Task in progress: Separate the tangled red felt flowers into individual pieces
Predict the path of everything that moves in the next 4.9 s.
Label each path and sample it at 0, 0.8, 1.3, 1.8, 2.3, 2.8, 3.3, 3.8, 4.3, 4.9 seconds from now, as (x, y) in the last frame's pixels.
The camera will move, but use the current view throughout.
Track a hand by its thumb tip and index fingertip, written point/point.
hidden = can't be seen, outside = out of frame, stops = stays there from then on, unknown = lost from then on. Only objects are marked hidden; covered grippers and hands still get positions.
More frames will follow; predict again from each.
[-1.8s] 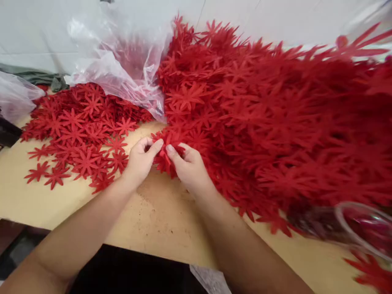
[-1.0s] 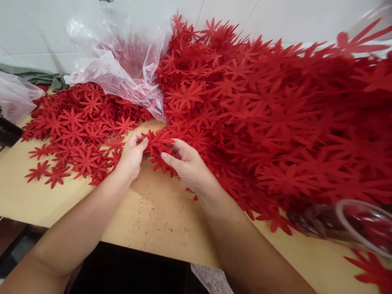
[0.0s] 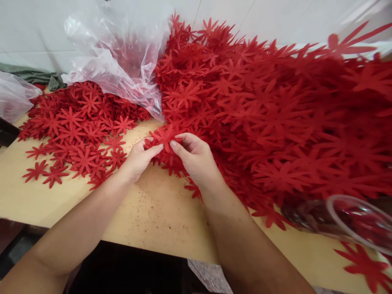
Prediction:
red felt flower stack: (165, 140) (171, 149) (172, 143) (167, 152) (165, 148) (172, 145) (175, 147) (175, 141) (167, 137) (172, 137)
left hand: (166, 146)/(164, 141) (169, 145)/(164, 147) (167, 148)/(168, 139) (165, 150)/(167, 146) (165, 146)/(165, 138) (172, 144)/(163, 143) (174, 149)/(166, 151) (171, 147)/(163, 146) (165, 137)/(159, 143) (174, 146)/(163, 150)
right hand: (167, 142)/(171, 143) (178, 135)/(181, 136) (188, 127)/(194, 149) (202, 124)/(208, 132) (167, 142)/(168, 142) (174, 135)/(177, 152) (184, 131)/(186, 143) (199, 125)/(198, 128) (205, 123)/(199, 130) (170, 142)/(173, 143)

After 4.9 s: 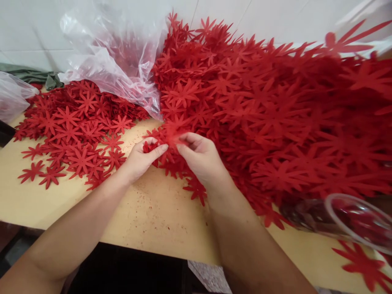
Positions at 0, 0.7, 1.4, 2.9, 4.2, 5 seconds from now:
red felt flower stack: (171, 136) (166, 155) (150, 149) (161, 152) hidden hidden
red felt flower cluster: hidden hidden hidden hidden (153, 185) (164, 140)
left hand: (172, 146)/(162, 150) (169, 142)/(159, 153) (151, 132)/(158, 139) (159, 144)/(158, 144) (152, 129)/(149, 139) (167, 145)/(166, 145)
right hand: (168, 141)/(171, 143) (190, 133)/(195, 125) (194, 133)/(194, 132) (166, 148)/(163, 140) (149, 181)/(153, 179) (164, 142)/(168, 143)

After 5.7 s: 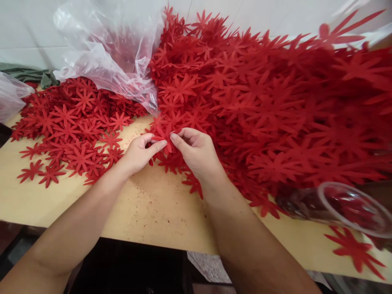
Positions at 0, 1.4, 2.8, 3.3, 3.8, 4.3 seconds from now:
red felt flower cluster: (165, 134) (178, 131) (177, 128) (167, 143) (171, 133) (167, 134)
left hand: (168, 142)/(164, 145) (160, 137)/(158, 133) (168, 146)/(163, 143) (169, 140)/(164, 139) (154, 129)/(152, 137) (160, 133)/(160, 140)
right hand: (166, 134)/(173, 144) (185, 121)/(192, 141) (183, 125)/(188, 128) (165, 135)/(169, 146) (184, 123)/(187, 136) (172, 132)/(173, 141)

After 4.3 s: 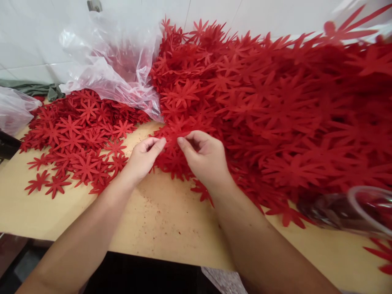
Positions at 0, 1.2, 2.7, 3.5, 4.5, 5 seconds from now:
left hand: (165, 139)/(166, 146) (174, 146)/(171, 144) (168, 148)/(166, 144) (164, 140)/(163, 142) (171, 141)/(168, 142) (170, 141)/(160, 149)
right hand: (178, 138)/(179, 147) (179, 138)/(180, 141) (183, 135)/(195, 125) (166, 143)/(168, 151) (166, 147)/(170, 144) (182, 136)/(184, 137)

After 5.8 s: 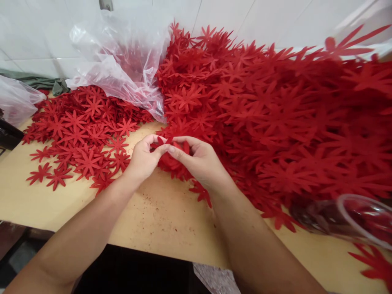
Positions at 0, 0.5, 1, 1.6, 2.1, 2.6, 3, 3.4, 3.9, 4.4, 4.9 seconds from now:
red felt flower cluster: (171, 151) (172, 149) (168, 144) (170, 142) (172, 141) (170, 146) (166, 138) (172, 141) (171, 144) (173, 150) (175, 138)
red felt flower bunch: (186, 148) (190, 148) (186, 149) (191, 145) (193, 144) (187, 146) (214, 140) (200, 140) (189, 148) (195, 146) (194, 146)
left hand: (169, 146)/(165, 144) (170, 146)/(168, 144) (168, 143)/(165, 148) (168, 143)/(162, 147) (172, 143)/(163, 148) (168, 146)/(169, 146) (160, 137)/(159, 141) (167, 144)/(165, 139) (168, 144)/(167, 139) (178, 149)/(177, 145) (174, 144)/(171, 141)
right hand: (166, 148)/(168, 144) (170, 148)/(174, 148) (166, 149)/(170, 145) (171, 145)/(172, 139) (174, 141)/(177, 144) (169, 145)/(172, 145) (194, 133)/(196, 139) (179, 138)/(187, 125) (167, 148)/(171, 144) (174, 138)/(182, 149) (172, 144)/(177, 144)

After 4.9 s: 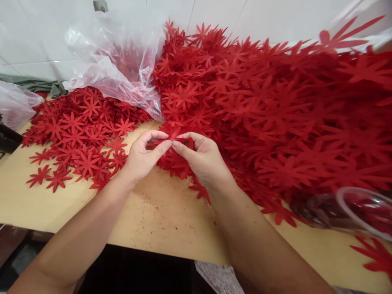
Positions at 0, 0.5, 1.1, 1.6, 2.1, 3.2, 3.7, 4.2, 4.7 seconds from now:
red felt flower cluster: (172, 137) (164, 146) (166, 144) (151, 132) (162, 138) hidden hidden hidden hidden
red felt flower bunch: (190, 144) (185, 147) (183, 146) (209, 136) (186, 144) (198, 142) (166, 138) (171, 142) (176, 142)
left hand: (171, 143)/(168, 139) (159, 138)/(158, 142) (165, 142)/(163, 143) (150, 130)/(148, 129) (163, 136)/(161, 137) (153, 133)/(149, 127) (163, 138)/(164, 144) (162, 137)/(161, 143) (172, 138)/(169, 131)
right hand: (169, 142)/(174, 143) (163, 148)/(168, 147) (164, 144)/(172, 151) (190, 131)/(201, 120) (168, 140)/(169, 141) (210, 118)/(191, 131) (174, 135)/(170, 135) (183, 134)/(189, 139) (181, 136)/(189, 138)

